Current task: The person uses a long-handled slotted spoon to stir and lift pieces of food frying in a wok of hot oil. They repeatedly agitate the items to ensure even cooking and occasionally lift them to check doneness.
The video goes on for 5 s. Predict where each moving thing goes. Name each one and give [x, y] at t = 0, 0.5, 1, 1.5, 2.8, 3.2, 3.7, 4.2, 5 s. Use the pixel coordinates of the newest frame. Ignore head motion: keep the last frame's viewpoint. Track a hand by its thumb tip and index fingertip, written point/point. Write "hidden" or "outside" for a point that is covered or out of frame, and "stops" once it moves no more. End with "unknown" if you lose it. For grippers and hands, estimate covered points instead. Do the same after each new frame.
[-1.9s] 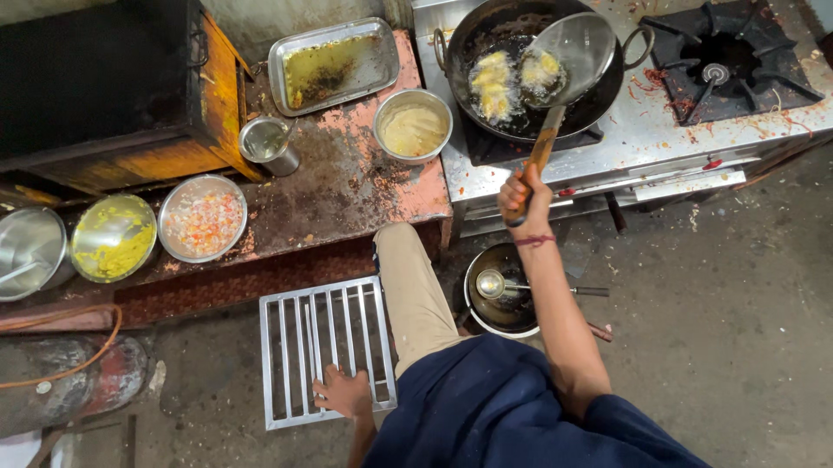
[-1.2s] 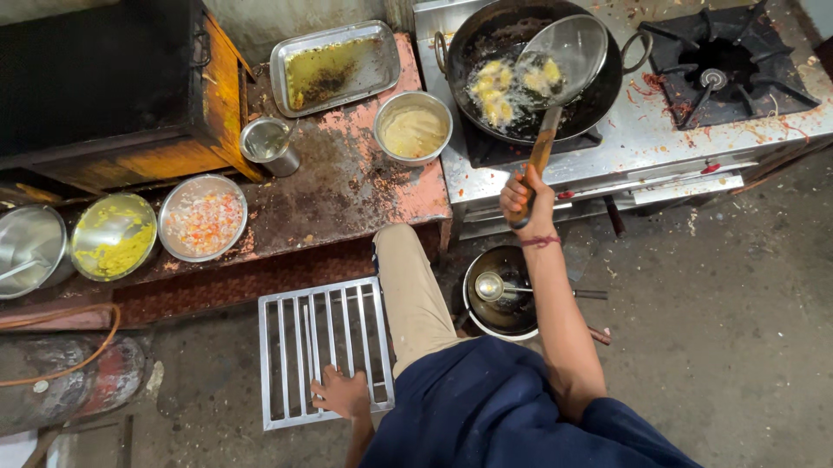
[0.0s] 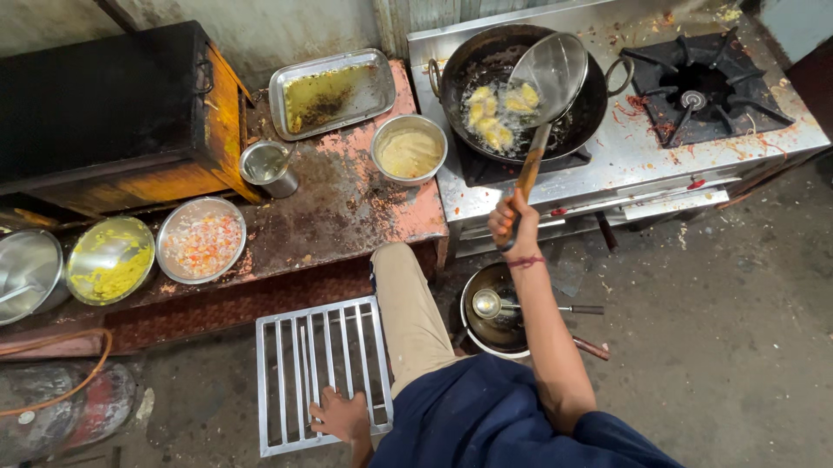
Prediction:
right hand: [520, 189]/[509, 199] [529, 189]/[518, 200] [528, 190]/[518, 202] [525, 194]/[518, 206] [526, 193]/[527, 205] [526, 194]/[526, 207] [534, 193]/[529, 203] [543, 191]/[534, 199] [530, 203]/[528, 212]

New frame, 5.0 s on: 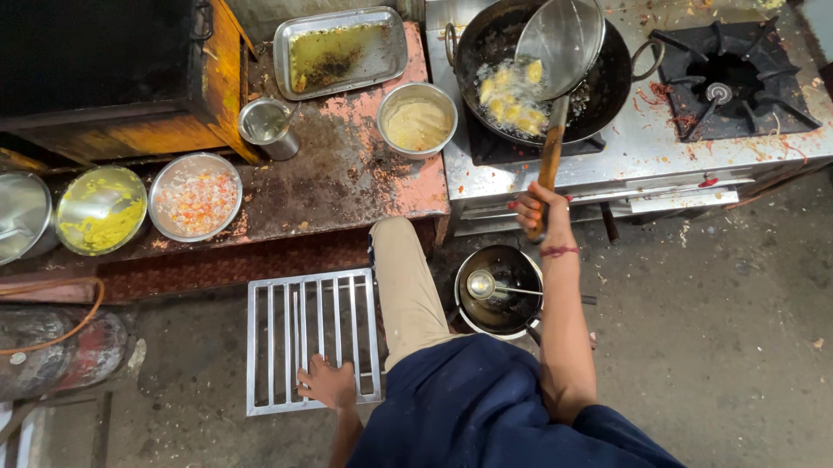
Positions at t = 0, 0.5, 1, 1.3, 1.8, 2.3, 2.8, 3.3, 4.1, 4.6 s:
wire mesh skimmer with wooden handle: [561, 78] [568, 71] [555, 71] [574, 77] [554, 85] [559, 79] [532, 90] [538, 79] [560, 76] [565, 87]
left hand: [342, 370]/[325, 360] [343, 368]/[326, 358] [343, 369]/[325, 360] [342, 369]/[325, 359] [345, 369]/[328, 361] [345, 368]/[327, 360] [344, 366]/[326, 357] [345, 368]/[328, 359] [339, 362]/[320, 353] [283, 195]/[254, 181]
right hand: [538, 181]/[535, 191] [511, 181]/[513, 190] [501, 201]/[519, 203] [495, 195]/[515, 199] [524, 202]/[532, 214] [529, 220]/[532, 222] [564, 217]/[551, 224] [517, 207]/[518, 212] [483, 187]/[495, 197] [518, 178]/[503, 196]

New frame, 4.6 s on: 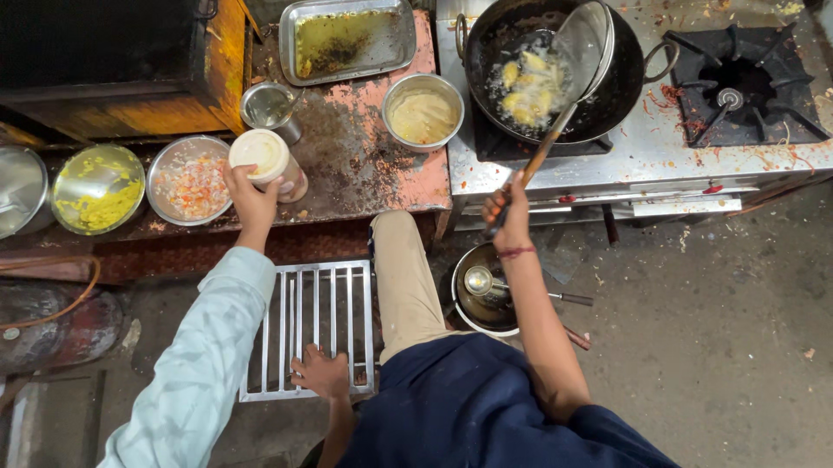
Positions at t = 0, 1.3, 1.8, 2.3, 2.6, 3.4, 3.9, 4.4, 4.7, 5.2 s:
wire mesh skimmer with wooden handle: [578, 83] [584, 73] [568, 77] [576, 67] [587, 61] [565, 80] [569, 70] [581, 70] [582, 59] [585, 51]
left hand: [284, 182]/[254, 166] [338, 355]/[320, 345] [336, 358]/[320, 346] [338, 356]/[321, 345] [338, 356]/[320, 345] stops
right hand: [524, 174]/[508, 192] [502, 173]/[502, 187] [549, 169]/[530, 183] [525, 163]/[510, 176] [504, 158]/[497, 171] [538, 185]/[522, 202] [509, 190]/[506, 206] [508, 181]/[508, 193] [537, 169]/[528, 187] [558, 167]/[540, 177]

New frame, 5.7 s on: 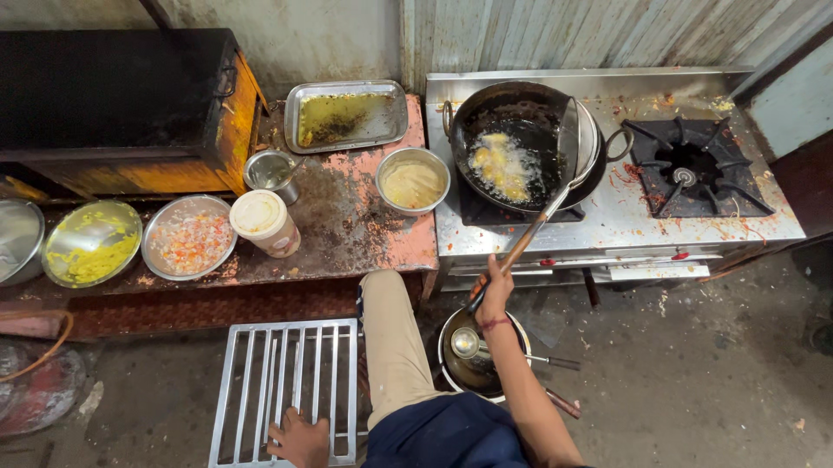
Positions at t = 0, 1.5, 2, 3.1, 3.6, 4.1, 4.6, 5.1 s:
wire mesh skimmer with wooden handle: [573, 169] [537, 155] [537, 149] [528, 154] [534, 152] [529, 149] [542, 151] [541, 153]
right hand: [491, 254]/[493, 265] [540, 262]/[524, 273] [511, 255]/[504, 266] [528, 270]/[529, 279] [490, 272]/[502, 272] [501, 275]/[511, 279] [483, 269]/[496, 268] [484, 268]/[495, 268]

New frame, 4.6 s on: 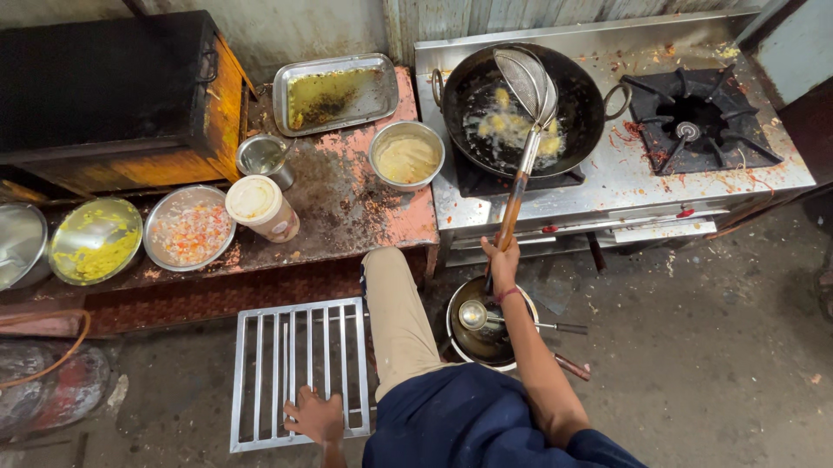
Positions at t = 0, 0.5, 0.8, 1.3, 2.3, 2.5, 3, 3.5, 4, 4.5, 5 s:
wire mesh skimmer with wooden handle: [536, 112] [535, 114] [538, 117] [536, 116] [519, 115] [523, 114] [521, 117] [543, 113] [520, 113] [517, 114] [532, 115]
right hand: [482, 239]/[495, 237] [483, 238]/[494, 237] [481, 236]/[492, 240] [483, 237]/[493, 237] [518, 245]/[512, 245] [521, 254]/[517, 248] [494, 239]/[501, 243] [476, 239]/[489, 243] [513, 242]/[512, 245] [524, 238]/[521, 244] [482, 237]/[492, 240]

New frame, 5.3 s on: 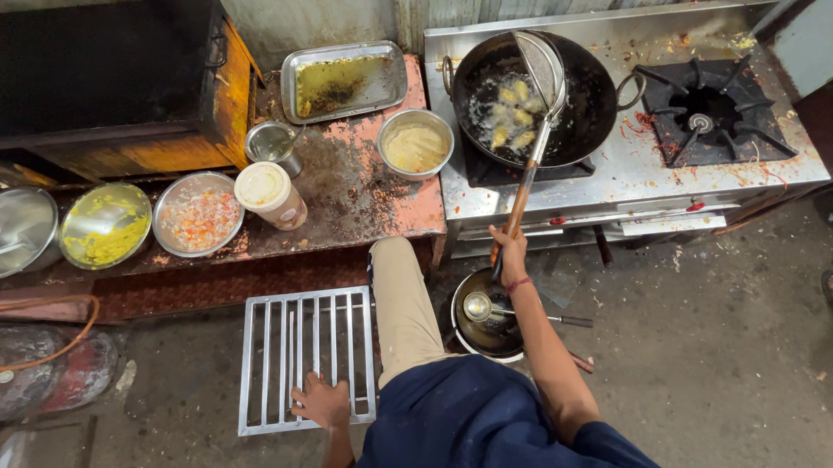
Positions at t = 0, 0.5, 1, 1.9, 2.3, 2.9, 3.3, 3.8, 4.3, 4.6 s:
wire mesh skimmer with wooden handle: [548, 101] [536, 102] [541, 102] [523, 105] [539, 101] [540, 100] [526, 101] [526, 107] [543, 107] [546, 104]
right hand: [490, 227]/[500, 231] [516, 230]/[517, 236] [490, 227]/[501, 230] [526, 231]/[531, 241] [489, 227]/[499, 230] [497, 231]/[504, 231] [520, 229]/[521, 237] [509, 225]/[514, 237] [477, 220]/[490, 223] [475, 212]/[483, 220]

